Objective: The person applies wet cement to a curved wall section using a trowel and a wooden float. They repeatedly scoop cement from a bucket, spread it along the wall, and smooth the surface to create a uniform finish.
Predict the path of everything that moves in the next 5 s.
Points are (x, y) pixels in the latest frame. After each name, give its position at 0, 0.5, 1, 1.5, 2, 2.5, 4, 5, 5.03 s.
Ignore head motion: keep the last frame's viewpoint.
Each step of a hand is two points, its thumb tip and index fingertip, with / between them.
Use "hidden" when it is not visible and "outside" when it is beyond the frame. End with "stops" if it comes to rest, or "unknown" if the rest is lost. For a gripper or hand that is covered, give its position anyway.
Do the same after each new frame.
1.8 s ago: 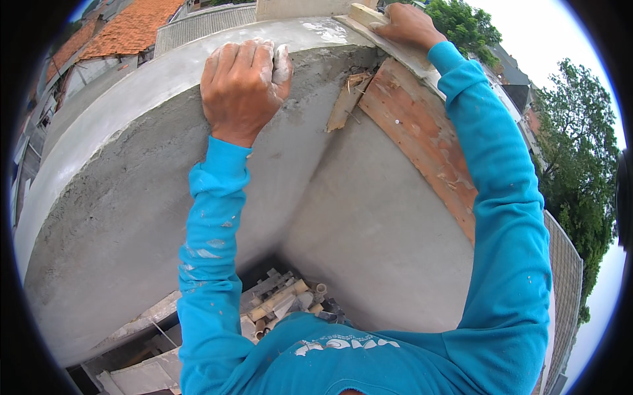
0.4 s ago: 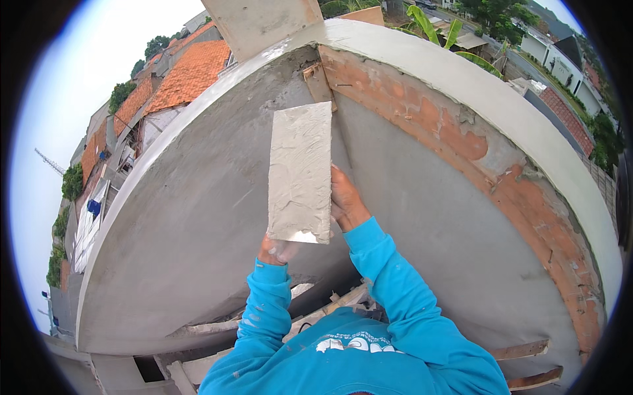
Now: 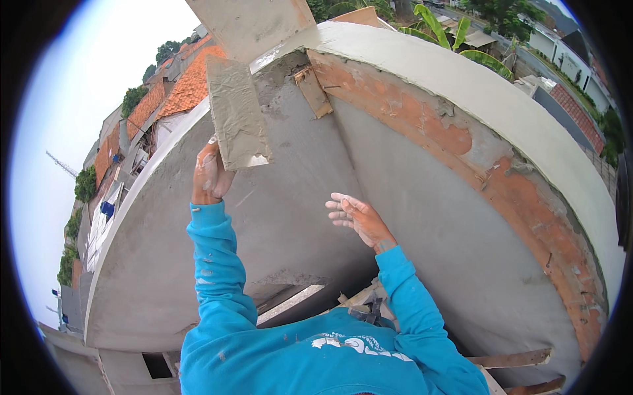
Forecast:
wooden plastering float: (237, 112) (278, 28) (305, 21) (308, 29) (347, 31) (426, 48) hidden (465, 303) (464, 303)
left hand: (216, 134)/(233, 123) (266, 21)/(262, 27) (295, 21)/(286, 25) (313, 23)/(298, 27) (348, 27)/(328, 31) (429, 47)/(394, 51) unknown
right hand: (345, 199)/(334, 197) (413, 275)/(409, 271) (411, 286)/(408, 282) (411, 288)/(408, 283) (426, 303)/(423, 297) (441, 312)/(437, 307) (454, 327)/(451, 319) outside outside

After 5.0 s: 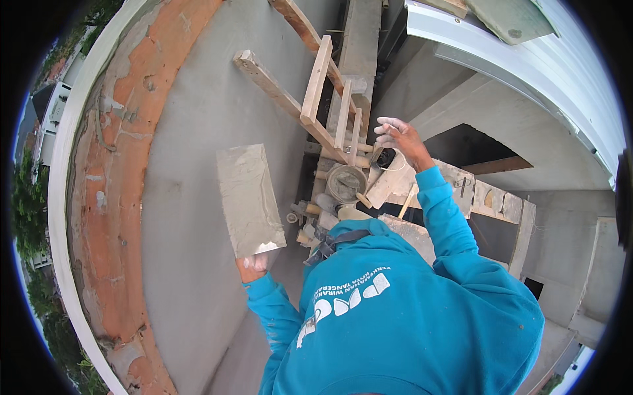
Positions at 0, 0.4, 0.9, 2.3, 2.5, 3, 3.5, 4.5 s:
wooden plastering float: (250, 200) (277, 212) (315, 204) (340, 191) (340, 189) (340, 199) (340, 190) (335, 199)
pointed steel trowel with wooden handle: (354, 192) (354, 192) (354, 192) (362, 211) (378, 213) (358, 189) (376, 206) (360, 194)
left hand: (253, 232)/(251, 221) (281, 240)/(280, 230) (314, 222)/(315, 216) (341, 201)/(339, 197) (342, 198)/(340, 195) (331, 200)/(338, 201) (329, 192)/(334, 193) (332, 211)/(331, 205)
right hand: (385, 124)/(379, 121) (392, 176)/(390, 175) (362, 212)/(371, 204) (369, 239)/(374, 234) (378, 240)/(384, 236) (374, 200)/(363, 209) (388, 221)/(383, 234) (359, 212)/(361, 215)

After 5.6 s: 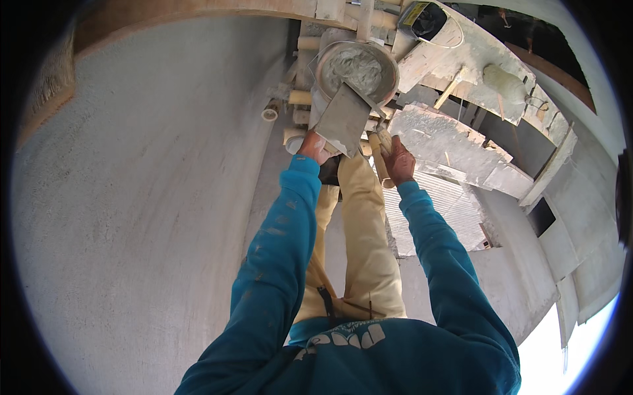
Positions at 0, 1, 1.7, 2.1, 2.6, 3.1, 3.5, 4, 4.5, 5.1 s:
wooden plastering float: (342, 119) (302, 217) outside hidden hidden hidden hidden outside outside outside
left hand: (325, 121)/(334, 118) (267, 262)/(284, 228) outside outside outside outside outside stops
right hand: (380, 149)/(392, 145) (352, 195)/(360, 155) (268, 394)/(236, 385) outside unknown

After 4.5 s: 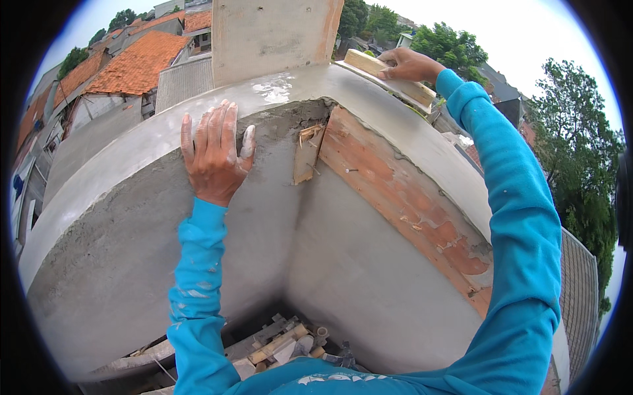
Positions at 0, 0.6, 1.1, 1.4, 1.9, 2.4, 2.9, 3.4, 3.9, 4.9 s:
wooden plastering float: (386, 79) (332, 85) (375, 72) (331, 35) (380, 176) (439, 259) (490, 351) (512, 379) (530, 375) (407, 328)
right hand: (379, 77)/(377, 63) (323, 81)/(319, 61) (361, 66)/(352, 40) outside (396, 185)/(369, 168) (461, 264)/(458, 214) (483, 351)/(502, 353) (522, 378)/(526, 384) (534, 374)/(546, 375) (423, 336)/(408, 315)

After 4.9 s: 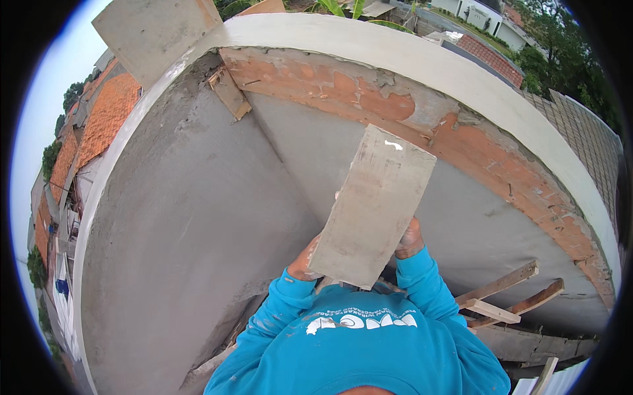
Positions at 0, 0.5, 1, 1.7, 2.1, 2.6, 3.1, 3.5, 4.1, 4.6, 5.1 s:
wooden plastering float: (373, 205) (152, 142) (180, 48) (183, 51) (192, 45) (187, 34) (176, 52) (180, 57) (186, 56) (175, 58) (177, 44)
left hand: (329, 238)/(348, 222) (155, 161)/(134, 148) (178, 51)/(170, 41) (177, 53)/(169, 51) (188, 46)/(175, 50) (181, 36)/(172, 45) (172, 57)/(153, 65) (175, 55)/(165, 60) (180, 57)/(169, 61) (165, 59)/(152, 64) (165, 47)/(160, 48)
right hand: (397, 212)/(374, 192) (484, 204)/(500, 195) (495, 193)/(513, 200) (493, 195)/(512, 203) (494, 197)/(512, 205) (494, 196)/(511, 204) (493, 195)/(513, 202) stops

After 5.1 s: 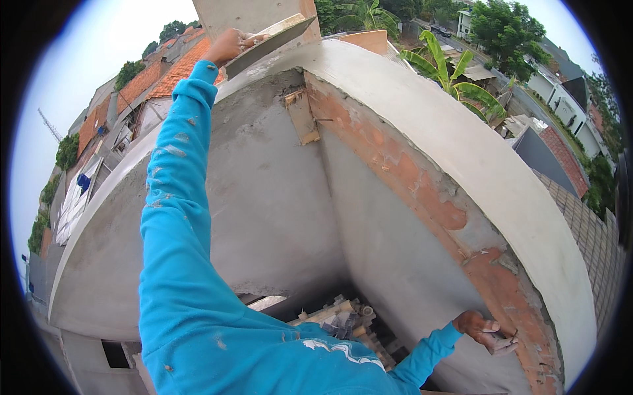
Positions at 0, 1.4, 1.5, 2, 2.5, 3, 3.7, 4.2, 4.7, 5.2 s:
wooden plastering float: (270, 44) (329, 49) (329, 48) (317, 37) (332, 46) (378, 68) (533, 214) hidden (474, 315) (452, 331)
left hand: (258, 43)/(253, 41) (317, 43)/(309, 39) (316, 41)/(312, 37) (294, 39)/(300, 32) (334, 49)/(318, 43) (382, 73)/(354, 61) (538, 225)/(516, 177) unknown
right hand: (501, 326)/(516, 336) (499, 328)/(514, 341) (499, 328)/(514, 341) (499, 327)/(514, 341) (498, 327)/(514, 339) (493, 320)/(511, 333) (483, 315)/(503, 315) (472, 354)/(494, 343) (483, 364)/(486, 333) (471, 355)/(464, 321)

